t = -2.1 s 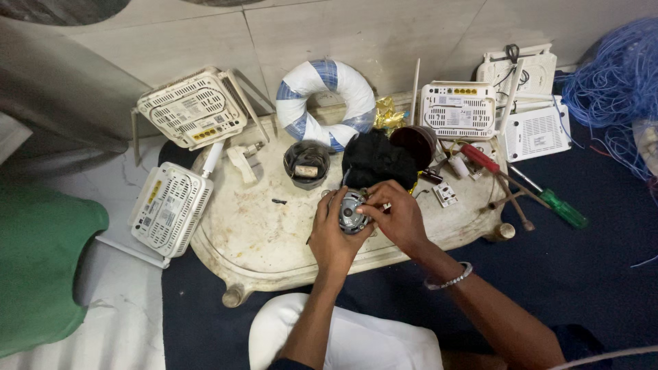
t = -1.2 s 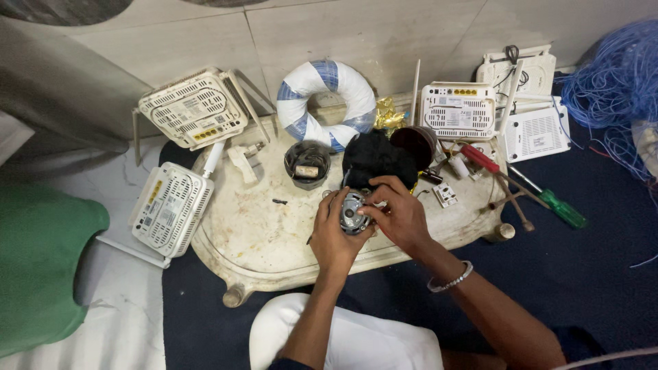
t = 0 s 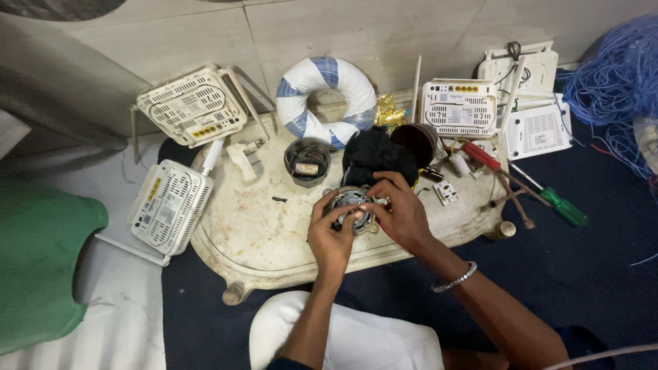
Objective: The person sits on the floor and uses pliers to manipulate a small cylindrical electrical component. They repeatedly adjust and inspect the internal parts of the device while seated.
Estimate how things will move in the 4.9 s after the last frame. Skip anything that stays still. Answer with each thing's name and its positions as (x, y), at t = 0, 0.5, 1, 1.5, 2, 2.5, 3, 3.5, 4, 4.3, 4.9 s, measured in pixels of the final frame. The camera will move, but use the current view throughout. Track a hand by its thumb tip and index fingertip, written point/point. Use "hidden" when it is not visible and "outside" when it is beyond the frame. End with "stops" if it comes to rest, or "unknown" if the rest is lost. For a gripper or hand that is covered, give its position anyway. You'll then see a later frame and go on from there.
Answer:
left hand: (359, 214)/(354, 205) (357, 217)/(354, 207) (357, 214)/(350, 205) (361, 221)/(358, 211) (340, 211)/(337, 205) (319, 210)/(332, 206) (317, 210)/(326, 211) (347, 212)/(344, 209) (348, 208)/(344, 206) (348, 206)/(340, 199) (357, 211)/(351, 208)
right hand: (365, 207)/(373, 196) (372, 197)/(374, 189) (396, 206)/(391, 196) (389, 208)/(387, 204) (391, 207)/(395, 202) (379, 203)/(381, 195) (374, 205)/(372, 198) (380, 188)/(378, 181) (366, 198)/(366, 185) (361, 206)/(355, 197) (394, 186)/(393, 178)

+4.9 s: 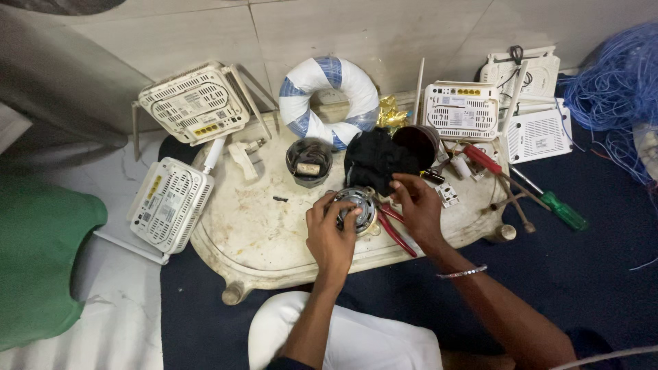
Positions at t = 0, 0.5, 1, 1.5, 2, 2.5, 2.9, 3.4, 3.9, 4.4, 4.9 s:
long thin metal bolt: hidden hidden hidden hidden hidden hidden hidden (388, 207) (375, 186) (371, 182) (364, 178)
left hand: (358, 211)/(353, 208) (363, 212)/(354, 212) (361, 213)/(356, 211) (362, 210)/(353, 206) (357, 214)/(354, 204) (354, 214)/(353, 210) (358, 212)/(352, 213) (342, 206)/(338, 207) (332, 203)/(340, 205) (328, 199)/(343, 202) (320, 212)/(338, 199)
right hand: (396, 186)/(395, 178) (393, 205)/(392, 199) (393, 202)/(392, 195) (365, 234)/(363, 190) (377, 242)/(380, 213) (377, 237)/(385, 222) (374, 233)/(380, 225) (390, 210)/(396, 206) (394, 196)/(394, 190) (389, 193)/(390, 189) (380, 190)/(376, 181)

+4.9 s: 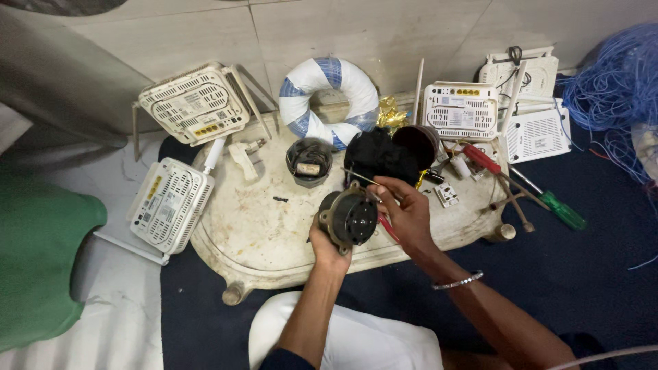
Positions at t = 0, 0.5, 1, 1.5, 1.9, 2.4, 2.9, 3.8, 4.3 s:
small cylindrical electric motor: (350, 218) (347, 215) (345, 216) (345, 215) (345, 215) (346, 216) (347, 217) (356, 202) (351, 206)
long thin metal bolt: (363, 178) (372, 177) (354, 201) (354, 205) (353, 207) (348, 213) (343, 216) (384, 189) hidden
left hand: (320, 211)/(338, 198) (320, 212)/(344, 198) (320, 214)/(344, 197) (321, 215)/(343, 198) (321, 213)/(344, 197) (323, 215)/(345, 199) (319, 208)/(350, 199) (353, 206)/(330, 189) (373, 216)/(330, 183)
right hand: (380, 190)/(375, 180) (401, 177)/(395, 173) (373, 197)/(369, 193) (365, 203)/(363, 199) (365, 207)/(365, 202) (354, 219)/(356, 210) (351, 222)/(347, 212) (393, 184)/(391, 178) (388, 189)/(395, 183)

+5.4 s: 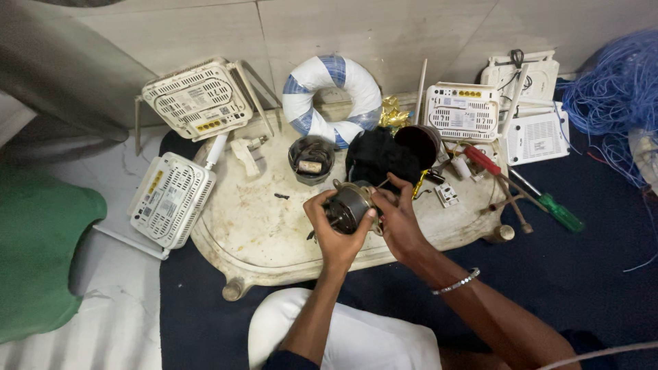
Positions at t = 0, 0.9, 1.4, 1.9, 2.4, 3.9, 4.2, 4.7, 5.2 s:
small cylindrical electric motor: (351, 208) (359, 208) (356, 207) (355, 207) (352, 208) (348, 223) (349, 223) (351, 222) (354, 219)
long thin metal bolt: (381, 184) (385, 186) (383, 183) (383, 183) (365, 184) hidden hidden hidden hidden
left hand: (373, 212)/(334, 191) (385, 222)/(346, 189) (381, 219)/(342, 188) (379, 218)/(340, 187) (344, 213)/(336, 187) (311, 222)/(354, 199) (312, 220)/(352, 199) (316, 218)/(351, 199) (326, 217)/(353, 199)
right hand: (377, 194)/(388, 177) (381, 195)/(392, 180) (378, 190)/(387, 175) (378, 189)/(387, 175) (403, 179)/(370, 177) (416, 192)/(375, 194) (412, 188)/(375, 193) (403, 185)/(372, 192) (382, 190)/(368, 188)

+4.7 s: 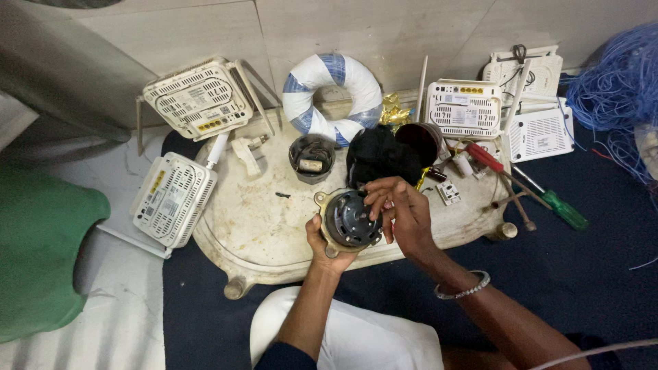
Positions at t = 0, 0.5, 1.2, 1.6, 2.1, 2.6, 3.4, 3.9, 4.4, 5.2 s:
small cylindrical electric motor: (351, 220) (354, 217) (354, 214) stops
left hand: (315, 215)/(350, 197) (325, 215)/(353, 197) (350, 216)/(342, 189) (364, 217)/(345, 188) (370, 213)/(349, 193) (372, 214)/(349, 194) (367, 215)/(345, 191) (378, 220)/(343, 180) (375, 238)/(354, 184) (370, 234)/(338, 178)
right hand: (401, 182)/(370, 190) (380, 187)/(367, 185) (377, 193)/(376, 188) (378, 193)/(379, 187) (382, 187)/(381, 194) (375, 192)/(373, 196) (361, 212)/(361, 212) (359, 221)/(364, 211) (367, 222)/(367, 204) (368, 205)/(362, 194)

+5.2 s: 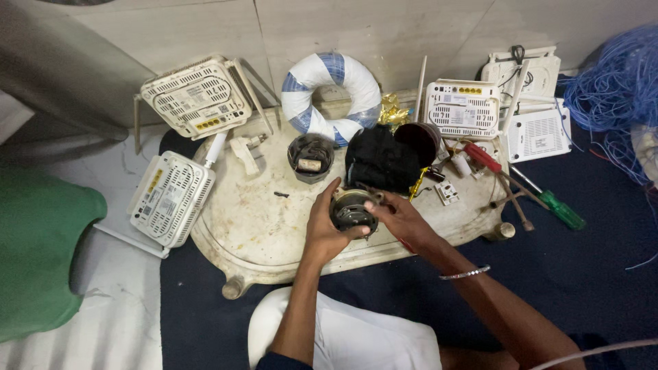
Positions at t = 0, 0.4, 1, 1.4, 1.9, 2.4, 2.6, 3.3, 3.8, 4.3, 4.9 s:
left hand: (370, 234)/(338, 178) (365, 223)/(332, 181) (364, 222)/(349, 190) (363, 218)/(345, 190) (365, 225)/(350, 194) (365, 225)/(352, 195) (365, 222)/(350, 197) (367, 222)/(348, 198) (368, 215)/(349, 197) (370, 220)/(347, 202) (370, 221)/(348, 203)
right hand: (368, 205)/(362, 194) (377, 194)/(370, 190) (400, 180)/(382, 189) (379, 215)/(391, 196) (390, 210)/(385, 197) (392, 211)/(379, 196) (398, 217)/(381, 197) (397, 208)/(392, 200) (400, 215)/(391, 203) (374, 189)/(377, 187) (373, 180)/(372, 180)

